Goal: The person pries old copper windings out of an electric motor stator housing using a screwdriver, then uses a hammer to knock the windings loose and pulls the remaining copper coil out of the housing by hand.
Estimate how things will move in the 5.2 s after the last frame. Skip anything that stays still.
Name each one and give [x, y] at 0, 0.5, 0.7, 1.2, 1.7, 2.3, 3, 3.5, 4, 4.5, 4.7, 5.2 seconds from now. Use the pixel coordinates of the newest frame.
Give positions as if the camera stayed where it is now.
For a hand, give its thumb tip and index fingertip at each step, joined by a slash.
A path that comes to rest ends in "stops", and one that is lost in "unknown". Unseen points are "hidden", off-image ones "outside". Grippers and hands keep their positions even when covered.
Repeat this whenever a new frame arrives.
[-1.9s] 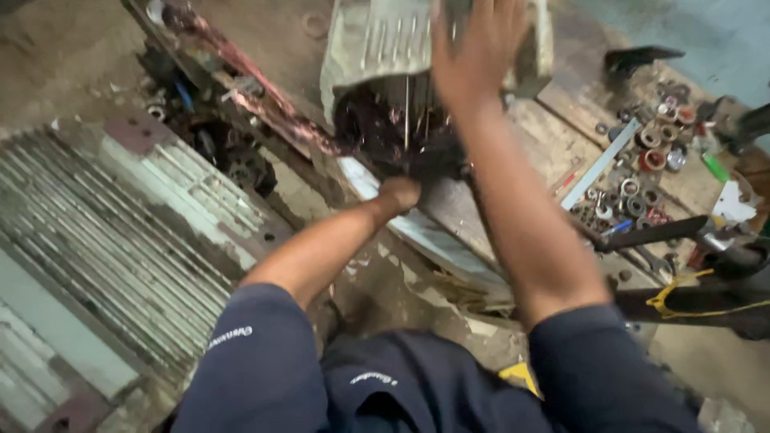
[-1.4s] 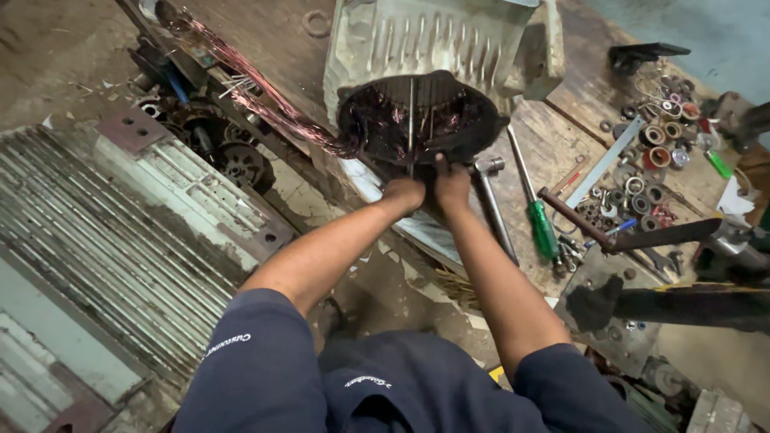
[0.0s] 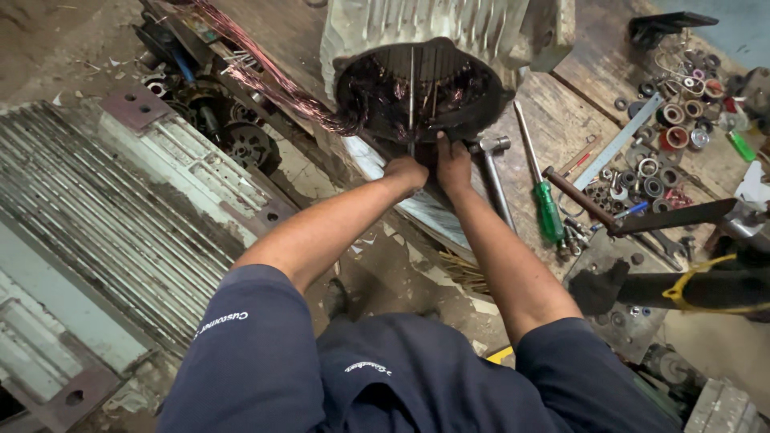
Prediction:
left hand: [423, 170]/[417, 175] [421, 171]/[414, 177] [423, 172]/[415, 176] [420, 172]/[411, 177] [420, 172]/[412, 178] [419, 172]/[413, 180] [429, 148]/[422, 162] [413, 152]/[408, 164] [409, 150]/[404, 159] [410, 155]/[408, 167] [411, 155]/[408, 167] [413, 156]/[403, 163]

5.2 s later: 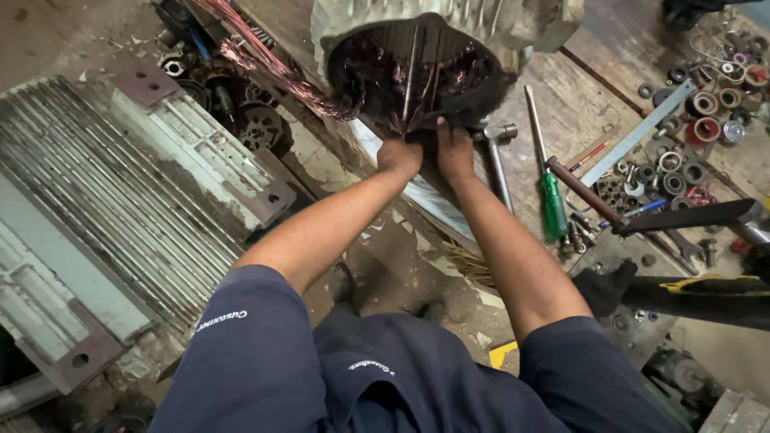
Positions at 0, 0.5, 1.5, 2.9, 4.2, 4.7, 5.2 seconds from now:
grey finned motor stator housing: [427, 43] [429, 43] [440, 29] [440, 2] [445, 47] [480, 34] [462, 38]
long steel prying screwdriver: [409, 84] [410, 84] [416, 95] hidden hidden hidden [442, 108]
old copper windings: [387, 82] [387, 82] [387, 82] [385, 115] [388, 88] [408, 92] [396, 90]
left hand: [418, 142]/[408, 149] [418, 142]/[408, 150] [432, 155]/[421, 170] [442, 147]/[453, 124] [406, 150]/[402, 140] [418, 145]/[420, 141] [414, 155]/[412, 147]
right hand: [432, 101]/[439, 120] [434, 103]/[441, 123] [436, 114]/[442, 127] [401, 27]/[415, 0] [430, 116]/[441, 102] [463, 124]/[482, 114] [441, 149]/[463, 135]

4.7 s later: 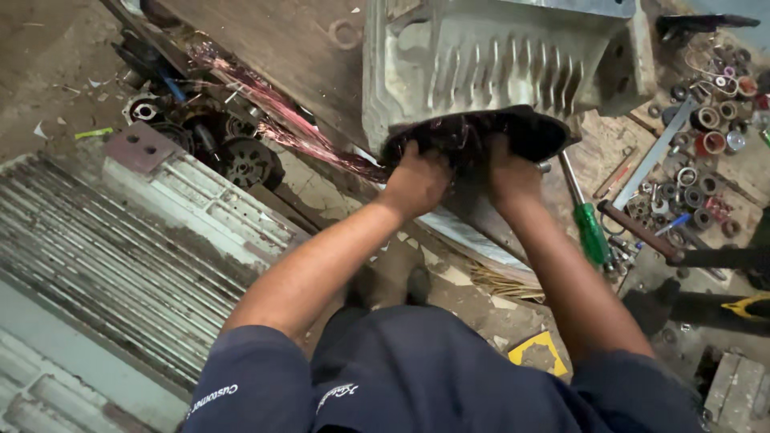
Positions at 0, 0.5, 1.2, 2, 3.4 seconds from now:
grey finned motor stator housing: [493, 70] [477, 75] [473, 83] [449, 49] [463, 88]
long steel prying screwdriver: hidden [473, 152] [473, 152] [445, 128] [461, 159]
old copper windings: [439, 140] [429, 142] [434, 149] [434, 149] [410, 160]
left hand: [441, 182]/[440, 176] [439, 193]/[435, 184] [446, 229]/[449, 201] [451, 198]/[434, 184] outside
right hand: [484, 157]/[500, 145] [464, 183]/[483, 166] [468, 181]/[492, 168] [444, 159]/[444, 154] [385, 202]/[410, 175]

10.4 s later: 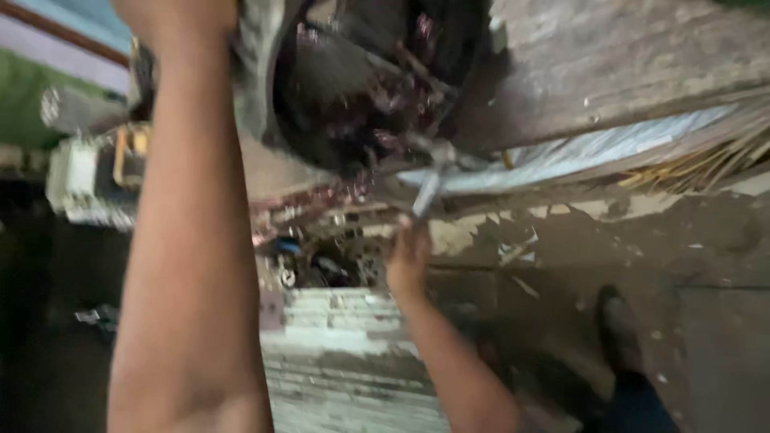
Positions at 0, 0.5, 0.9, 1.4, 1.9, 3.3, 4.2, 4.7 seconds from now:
long steel prying screwdriver: [383, 63] [383, 63] [383, 63] [383, 63] [383, 63] [383, 63] [404, 82] [408, 85]
metal-handled ball-peen hammer: [430, 186] [535, 207] [606, 108] [582, 42] hidden [598, 52] stops
old copper windings: [367, 120] [367, 120] [373, 108] [389, 140] [390, 135] [352, 109] stops
right hand: [429, 221]/[423, 224] [534, 246]/[525, 255] [634, 157]/[654, 139] [541, 82]/[544, 35] outside [494, 125]/[506, 104] [495, 137]/[491, 129] [508, 144]/[507, 133]

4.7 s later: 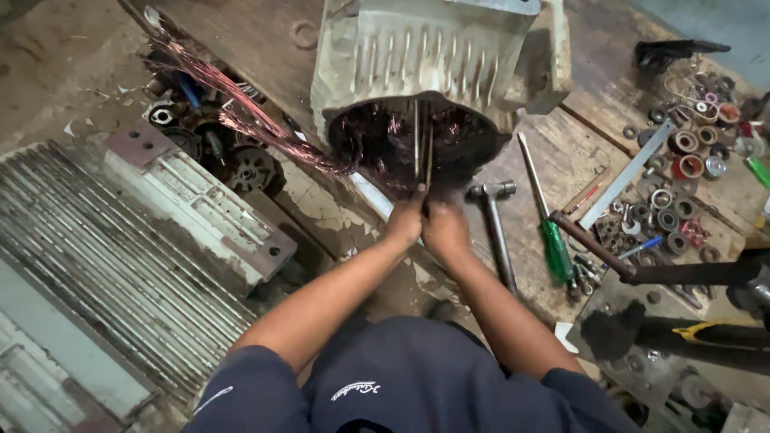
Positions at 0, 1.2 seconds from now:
left hand: [423, 185]/[426, 212] [412, 194]/[413, 201]

